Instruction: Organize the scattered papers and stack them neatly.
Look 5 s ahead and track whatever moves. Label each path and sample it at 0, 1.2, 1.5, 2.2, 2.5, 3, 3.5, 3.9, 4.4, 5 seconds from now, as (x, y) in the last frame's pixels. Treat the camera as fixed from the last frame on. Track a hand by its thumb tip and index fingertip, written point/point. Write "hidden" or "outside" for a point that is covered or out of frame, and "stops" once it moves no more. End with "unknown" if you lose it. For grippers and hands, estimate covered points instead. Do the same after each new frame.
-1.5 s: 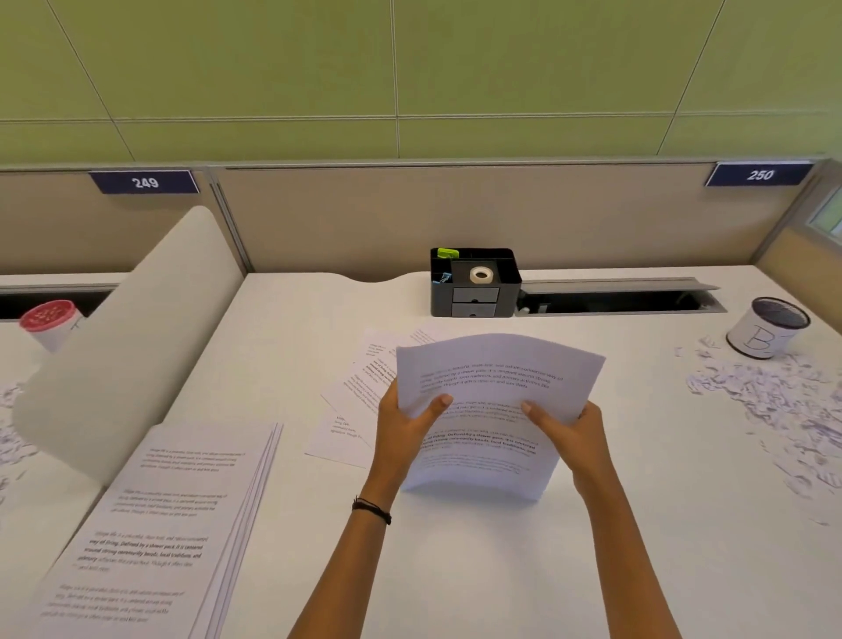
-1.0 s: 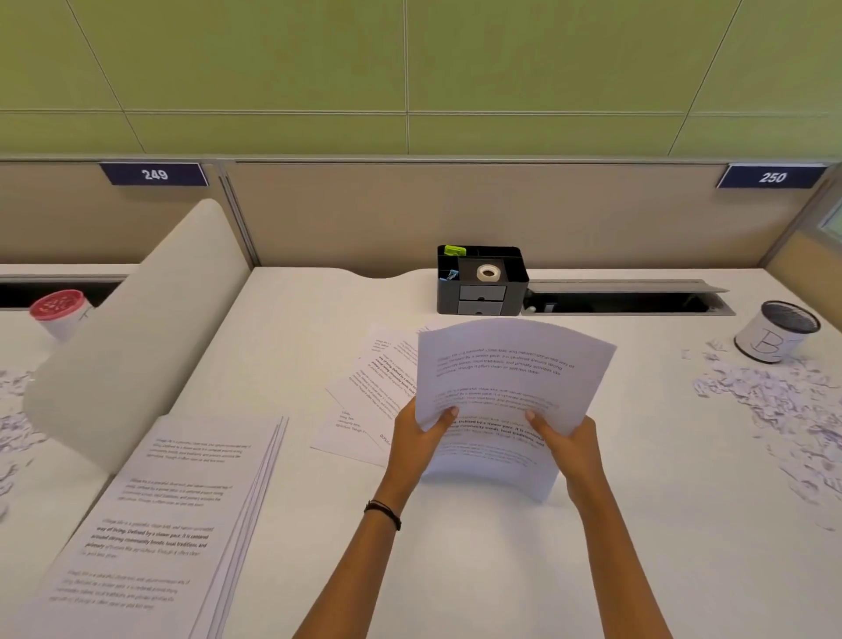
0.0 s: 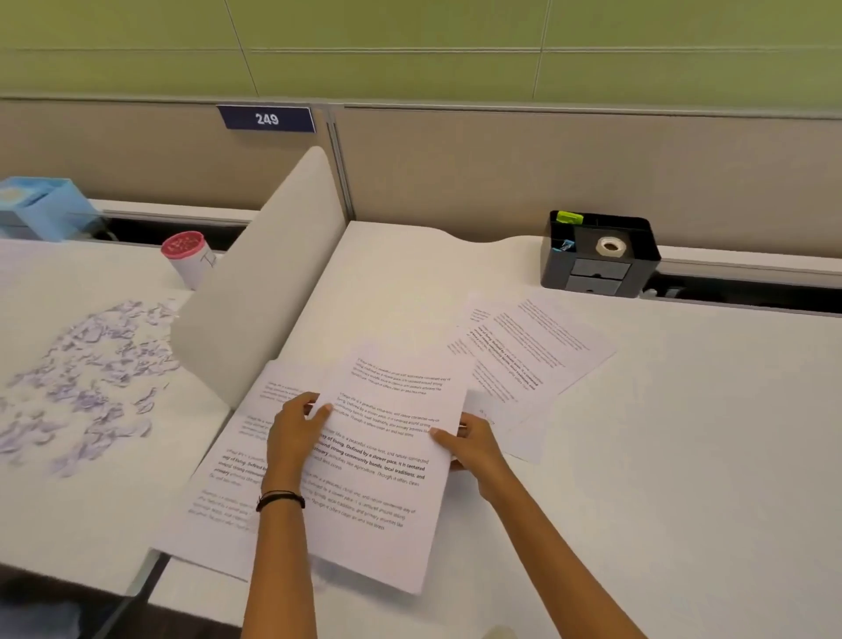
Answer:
thin sheaf of printed papers: (382, 461) (275, 461) stops
few printed paper sheets: (520, 358) (496, 339) (505, 333) (504, 350) (508, 361) (537, 382) (631, 361) (664, 420) (620, 416) (400, 443)
left hand: (330, 403)/(317, 395) (430, 365)/(427, 347) (446, 358)/(441, 340) (438, 386)/(434, 366) (444, 391)/(420, 375) (472, 393)/(467, 377) (499, 380)/(499, 357) (527, 362)/(503, 334) (494, 374)/(485, 351) (347, 379)/(342, 359)
right hand: (432, 429)/(430, 417) (543, 414)/(549, 393) (543, 404)/(552, 390) (565, 420)/(565, 391) (558, 414)/(552, 399) (562, 439)/(563, 415) (618, 396)/(614, 379) (633, 386)/(636, 373) (604, 393)/(604, 380) (453, 411)/(454, 391)

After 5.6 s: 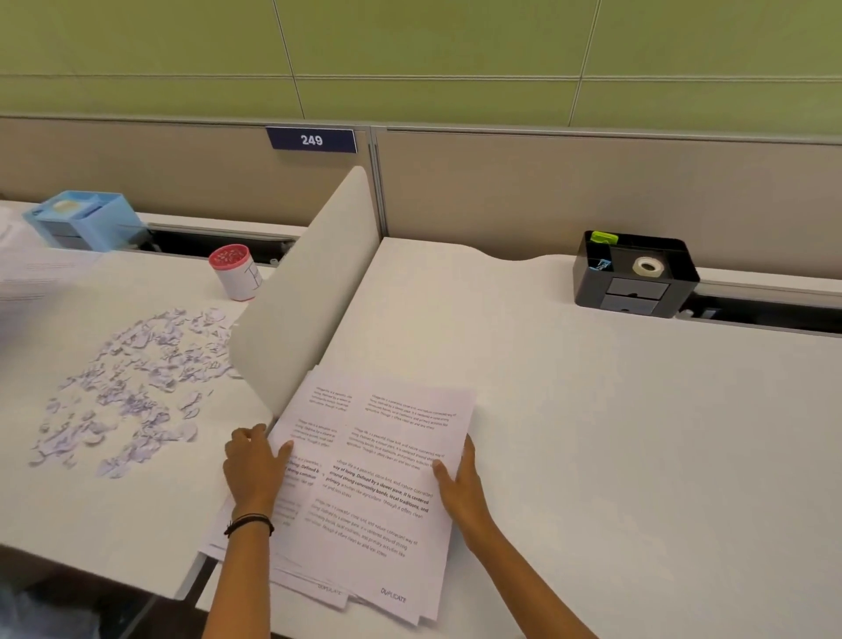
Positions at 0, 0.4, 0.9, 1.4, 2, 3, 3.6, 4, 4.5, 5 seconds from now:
thick stack of printed papers: (309, 485) (312, 486) (329, 493) (386, 503) (496, 501) (618, 367) (651, 370) (643, 408) (644, 418) (655, 413)
few printed paper sheets: (387, 493) (391, 496) (403, 500) (433, 503) (504, 497) hidden hidden hidden hidden hidden
left hand: (289, 449)/(262, 438) (296, 451)/(270, 456) (296, 462)/(279, 456) (342, 454)/(326, 454) (447, 448)/(421, 445) (568, 366)/(545, 349) (606, 340)/(600, 329) (614, 390)/(599, 370) (609, 400)/(592, 377) (636, 402)/(604, 381)
right hand: (435, 460)/(457, 428) (452, 485)/(471, 436) (463, 491)/(487, 438) (496, 489)/(515, 440) (557, 500)/(575, 460) (675, 402)/(691, 386) (709, 378)/(718, 368) (682, 412)/(695, 396) (695, 422)/(710, 398) (720, 410)/(723, 390)

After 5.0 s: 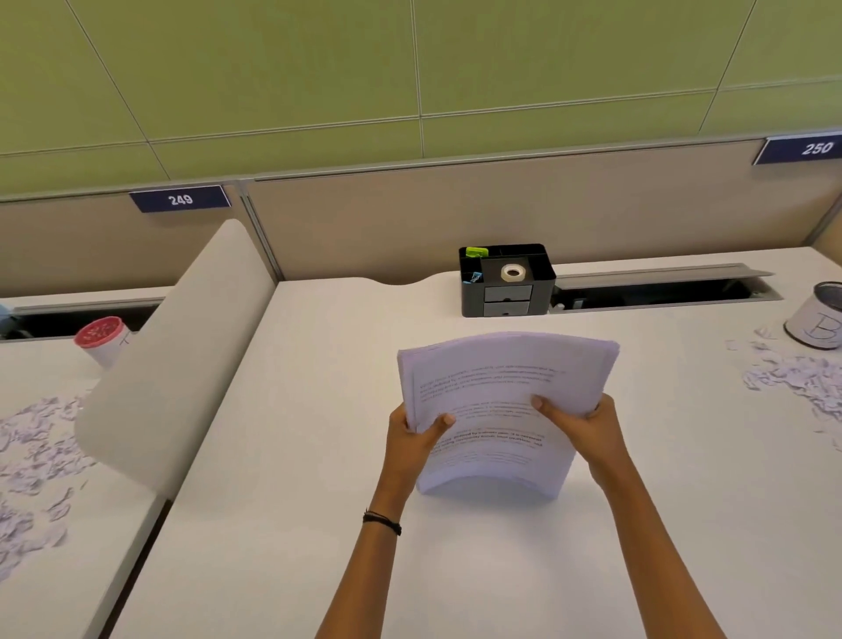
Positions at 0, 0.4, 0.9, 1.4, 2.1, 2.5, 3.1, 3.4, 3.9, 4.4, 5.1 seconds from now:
thick stack of printed papers: (500, 411) (502, 394) (503, 406) (496, 405) (496, 413) (489, 404) (489, 403) (481, 414) (469, 411) (475, 403) (481, 406)
left hand: (462, 408)/(448, 391) (456, 397)/(443, 374) (460, 390)/(448, 373) (455, 381)/(442, 367) (458, 400)/(447, 380) (409, 359)/(406, 341) (439, 371)/(438, 331) (441, 383)/(444, 360) (393, 383)/(389, 375) (382, 392)/(378, 380) (426, 431)/(412, 413)
right hand: (534, 399)/(540, 380) (534, 387)/(545, 373) (534, 386)/(551, 370) (530, 385)/(542, 367) (530, 400)/(537, 373) (523, 387)/(532, 375) (522, 386)/(530, 401) (507, 392)/(507, 404) (537, 375)/(550, 320) (545, 410)/(551, 387) (529, 436)/(540, 420)

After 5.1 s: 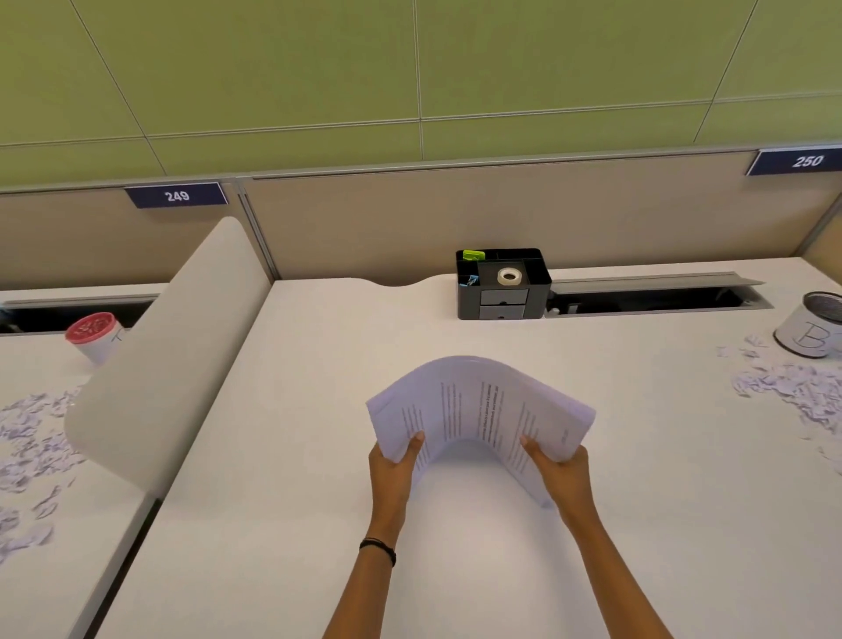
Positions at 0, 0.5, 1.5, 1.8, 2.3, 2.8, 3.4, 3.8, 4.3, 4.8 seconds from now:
thick stack of printed papers: (476, 408) (480, 413) (482, 409) (480, 418) (480, 419) (479, 418) (476, 464) (480, 475) (479, 463) (471, 460)
left hand: (421, 433)/(407, 414) (415, 426)/(404, 412) (415, 426)/(404, 411) (419, 439)/(406, 421) (418, 436)/(406, 421) (418, 436)/(405, 420) (418, 460)/(409, 450) (386, 456)/(399, 455) (417, 475)/(418, 463) (420, 483)/(425, 485)
right hand: (523, 439)/(534, 423) (531, 436)/(542, 418) (534, 431)/(547, 411) (531, 442)/(542, 421) (534, 436)/(546, 414) (532, 433)/(545, 412) (530, 460)/(533, 443) (533, 467)/(534, 454) (520, 472)/(528, 457) (501, 476)/(514, 465)

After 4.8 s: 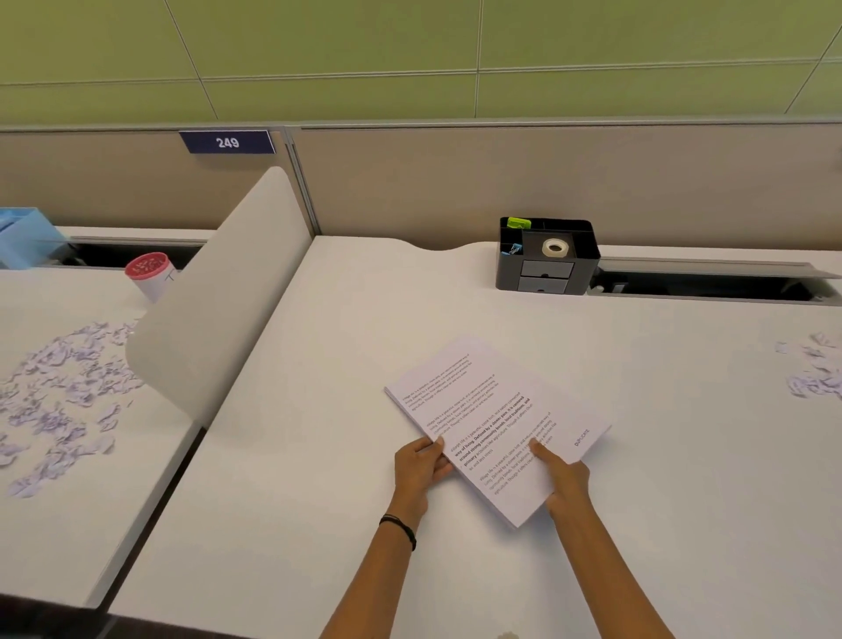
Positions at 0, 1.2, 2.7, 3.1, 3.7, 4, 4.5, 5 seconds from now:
thick stack of printed papers: (497, 427) (431, 451) (294, 461) (296, 461) (298, 454) (300, 452) (300, 451) (299, 444)
left hand: (445, 442)/(450, 445) (370, 442)/(374, 444) (244, 431)/(242, 436) (245, 432)/(242, 438) (246, 428)/(244, 436) (246, 427)/(244, 436) (247, 426)/(243, 432) (275, 407)/(278, 391)
right hand: (527, 446)/(540, 437) (491, 444)/(492, 447) (345, 474)/(354, 466) (345, 472)/(356, 467) (348, 462)/(359, 457) (350, 461)/(361, 455) (357, 450)/(365, 449) (452, 442)/(440, 438)

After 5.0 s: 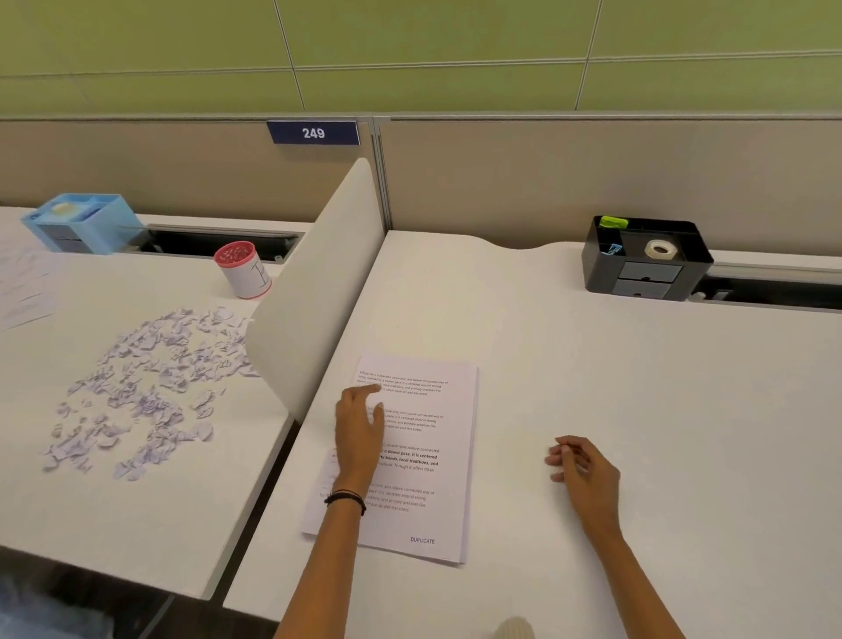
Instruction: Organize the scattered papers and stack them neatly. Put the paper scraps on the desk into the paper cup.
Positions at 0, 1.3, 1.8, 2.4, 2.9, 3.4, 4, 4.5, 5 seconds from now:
left hand: (379, 404)/(381, 387) (556, 480)/(562, 454) (650, 492)/(637, 476) (809, 543)/(780, 512) (831, 534)/(820, 498) (825, 532)/(823, 498) (831, 530)/(821, 504) (826, 512)/(805, 487) outside/(802, 462)
right hand: (568, 452)/(556, 446) (647, 486)/(629, 468) (794, 533)/(770, 507) outside outside outside outside outside outside

